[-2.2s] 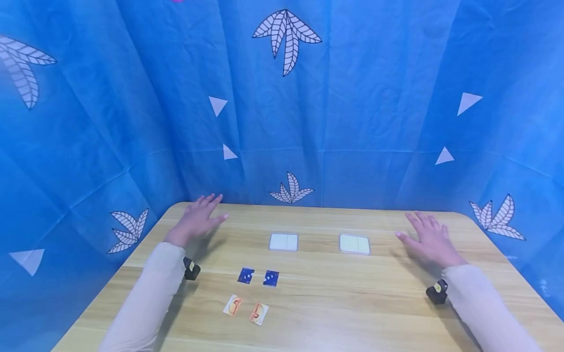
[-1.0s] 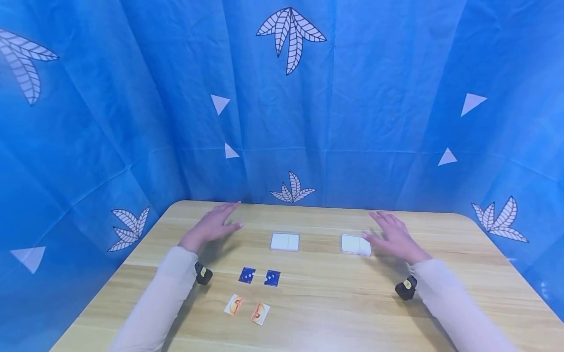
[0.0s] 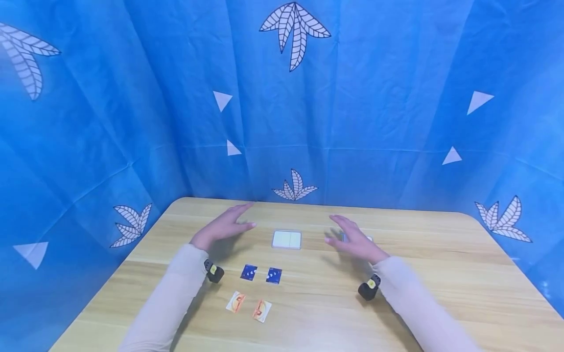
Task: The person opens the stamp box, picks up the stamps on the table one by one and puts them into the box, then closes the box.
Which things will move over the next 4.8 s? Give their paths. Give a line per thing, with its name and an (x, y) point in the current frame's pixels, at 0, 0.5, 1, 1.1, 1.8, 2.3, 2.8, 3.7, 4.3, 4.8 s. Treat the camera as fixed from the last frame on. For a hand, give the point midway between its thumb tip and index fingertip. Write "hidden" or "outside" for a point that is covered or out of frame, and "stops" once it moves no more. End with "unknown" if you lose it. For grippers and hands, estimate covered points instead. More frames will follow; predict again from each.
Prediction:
left hand: (250, 214) (256, 217) (267, 220) (268, 220) (274, 229) (272, 236) stops
right hand: (326, 228) (309, 231) (301, 232) (299, 232) (295, 236) (296, 238) (295, 241) stops

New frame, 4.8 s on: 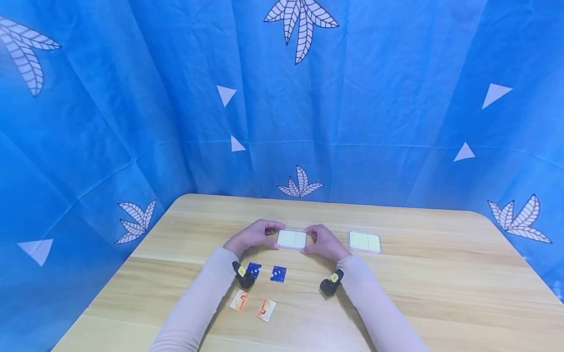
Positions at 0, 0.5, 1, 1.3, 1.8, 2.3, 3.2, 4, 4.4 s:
left hand: (279, 237) (281, 239) (282, 240) (281, 240) (280, 239) (278, 234) (276, 218) (282, 216) (281, 215)

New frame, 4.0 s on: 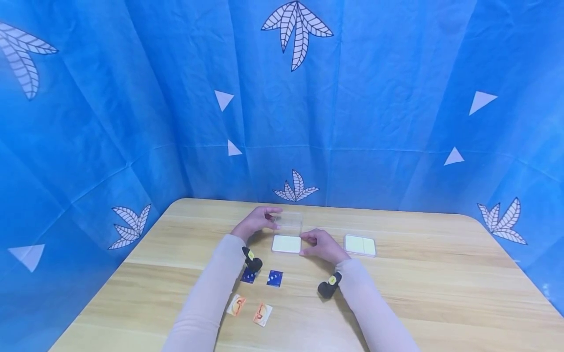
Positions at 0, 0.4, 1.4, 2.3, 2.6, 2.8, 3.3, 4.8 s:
left hand: (278, 219) (277, 218) (276, 220) (275, 218) (273, 218) (273, 217) (275, 215) (307, 224)

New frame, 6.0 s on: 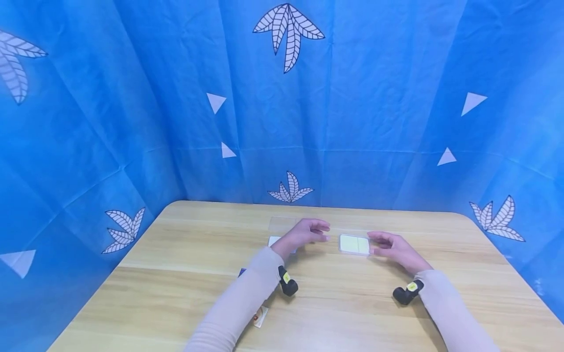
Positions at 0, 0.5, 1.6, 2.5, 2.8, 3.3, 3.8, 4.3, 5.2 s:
left hand: (326, 233) (333, 239) (340, 241) (343, 244) (343, 244) (343, 244) (343, 244) (341, 241) (339, 232)

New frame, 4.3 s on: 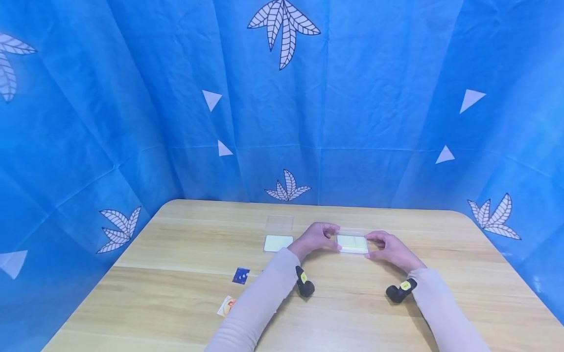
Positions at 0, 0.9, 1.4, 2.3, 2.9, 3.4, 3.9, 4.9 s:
left hand: (338, 240) (336, 231) (336, 224) (332, 221) (332, 221) (332, 220) (327, 210) (279, 223)

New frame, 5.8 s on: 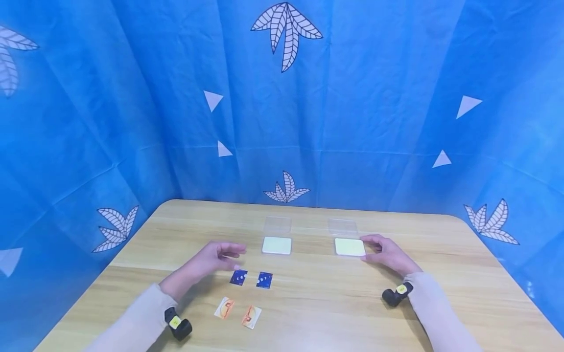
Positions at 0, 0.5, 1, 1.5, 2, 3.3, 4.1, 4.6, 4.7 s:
left hand: (239, 258) (230, 270) stops

